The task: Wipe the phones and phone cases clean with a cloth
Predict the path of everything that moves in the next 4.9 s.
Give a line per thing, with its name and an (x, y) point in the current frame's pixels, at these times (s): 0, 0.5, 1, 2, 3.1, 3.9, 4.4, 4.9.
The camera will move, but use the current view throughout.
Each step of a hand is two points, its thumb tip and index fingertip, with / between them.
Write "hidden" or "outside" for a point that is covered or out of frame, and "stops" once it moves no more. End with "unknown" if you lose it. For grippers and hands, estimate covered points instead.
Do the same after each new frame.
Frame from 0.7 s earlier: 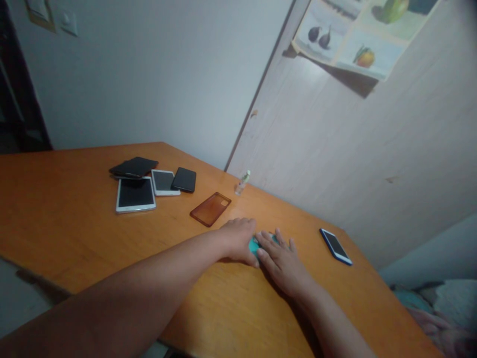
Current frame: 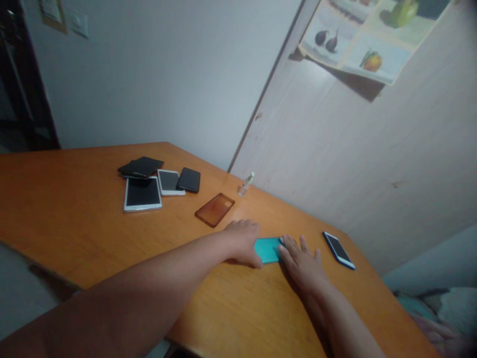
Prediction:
small white wipe: (282, 242) (278, 243) (283, 246) (288, 249) (271, 249) (287, 256) (291, 254) (286, 254)
right hand: (276, 249)/(278, 238) (277, 255)/(279, 241) (285, 247)/(281, 248) (290, 249)/(291, 253) (278, 255)/(271, 257) (287, 258)/(284, 265) (294, 258)/(294, 260) (285, 257)/(287, 261)

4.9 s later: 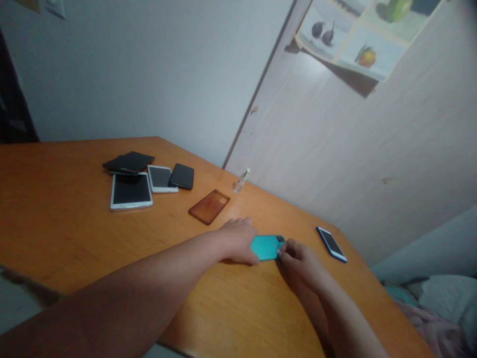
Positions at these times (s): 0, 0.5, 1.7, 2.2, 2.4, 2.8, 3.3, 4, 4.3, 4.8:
teal smartphone: (266, 248) (263, 247) (267, 246) (267, 246) (265, 247) (256, 244) (269, 259) (276, 253) (269, 255) (279, 252)
small white wipe: (281, 250) (268, 252) (283, 239) (282, 234) (282, 229) (260, 229) (270, 240) (289, 246) (271, 248) (283, 240)
left hand: (260, 264)/(253, 243) (257, 261)/(252, 246) (261, 263)/(253, 243) (260, 261)/(254, 243) (260, 262)/(254, 242) (259, 257)/(256, 232) (259, 258)/(255, 237) (273, 274)/(257, 250) stops
right hand: (280, 252)/(282, 257) (270, 257)/(268, 258) (284, 245)/(279, 242) (282, 240)/(280, 230) (275, 240)/(271, 233) (261, 248)/(254, 234) (274, 240)/(269, 243) (303, 234)/(302, 242) (273, 247)/(269, 247) (286, 239)/(288, 241)

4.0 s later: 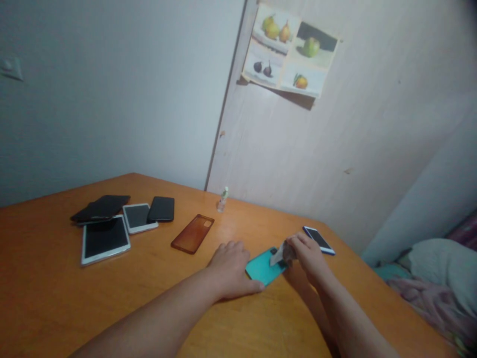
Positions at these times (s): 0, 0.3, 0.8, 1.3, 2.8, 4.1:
teal smartphone: (265, 266) (260, 269) (269, 264) (269, 263) (273, 253) (272, 254)
small white wipe: (278, 255) (262, 261) (274, 250) (279, 246) (291, 234) (288, 237)
left hand: (265, 289)/(249, 267) (264, 291)/(249, 270) (265, 288)/(248, 268) (256, 279)/(248, 264) (263, 263)/(251, 270) (264, 263)/(251, 270)
right hand: (288, 240)/(289, 248) (264, 260)/(260, 261) (276, 248)/(279, 250) (279, 246)/(280, 249) (284, 233)/(283, 238) (278, 237)/(278, 242)

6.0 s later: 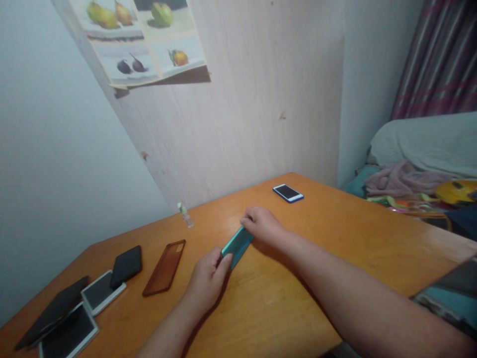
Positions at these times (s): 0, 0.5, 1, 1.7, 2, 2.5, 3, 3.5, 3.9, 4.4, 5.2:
small white wipe: hidden hidden hidden hidden (252, 212) (248, 217) (256, 229) (252, 223) (251, 220) (256, 232) (250, 227)
right hand: (245, 219)/(245, 224) (228, 242)/(230, 245) (229, 240)/(230, 243) (235, 232)/(238, 236) (251, 215)/(252, 219) (247, 216)/(249, 221) (254, 225)/(255, 230) (254, 223)/(252, 223) (255, 222)/(252, 222) (258, 232)/(257, 229) (253, 228)/(253, 227)

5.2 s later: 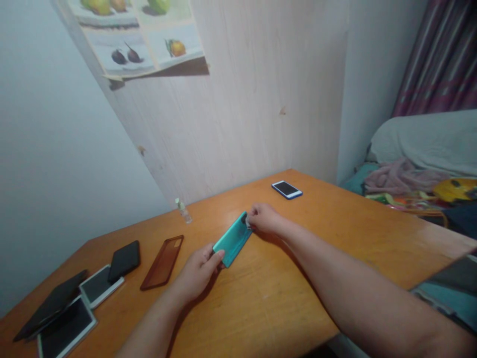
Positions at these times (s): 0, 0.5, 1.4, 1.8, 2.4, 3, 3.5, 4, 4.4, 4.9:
small white wipe: (248, 223) (246, 221) (246, 227) (248, 227) (248, 222) (246, 213) (245, 213) (242, 216) (233, 229) (242, 221)
right hand: (251, 223)/(251, 223) (250, 223)/(249, 222) (250, 227)/(250, 226) (251, 226)/(250, 225) (251, 224)/(250, 223) (248, 215)/(246, 212) (243, 215)/(242, 217) (241, 221)/(239, 223) (234, 233)/(233, 236) (241, 222)/(243, 227)

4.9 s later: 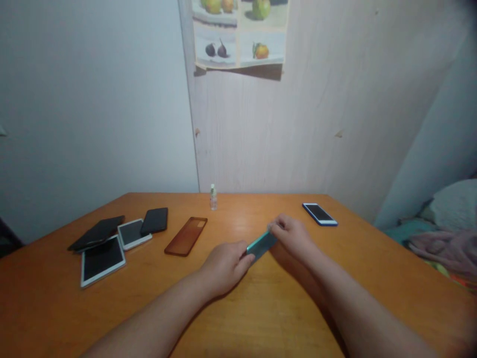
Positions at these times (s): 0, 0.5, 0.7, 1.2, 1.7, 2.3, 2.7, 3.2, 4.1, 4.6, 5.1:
small white wipe: (271, 227) (275, 229) (266, 231) (276, 226) (274, 227) (266, 230) (251, 240) (262, 231) (264, 228) (257, 234) (242, 243)
right hand: (270, 228)/(270, 233) (273, 226)/(275, 232) (267, 230)/(269, 236) (275, 223)/(277, 230) (275, 222)/(276, 229) (267, 226)/(268, 232) (256, 235)/(255, 240) (264, 227)/(263, 233) (267, 225)/(266, 225) (261, 233)/(261, 235) (249, 242)/(249, 246)

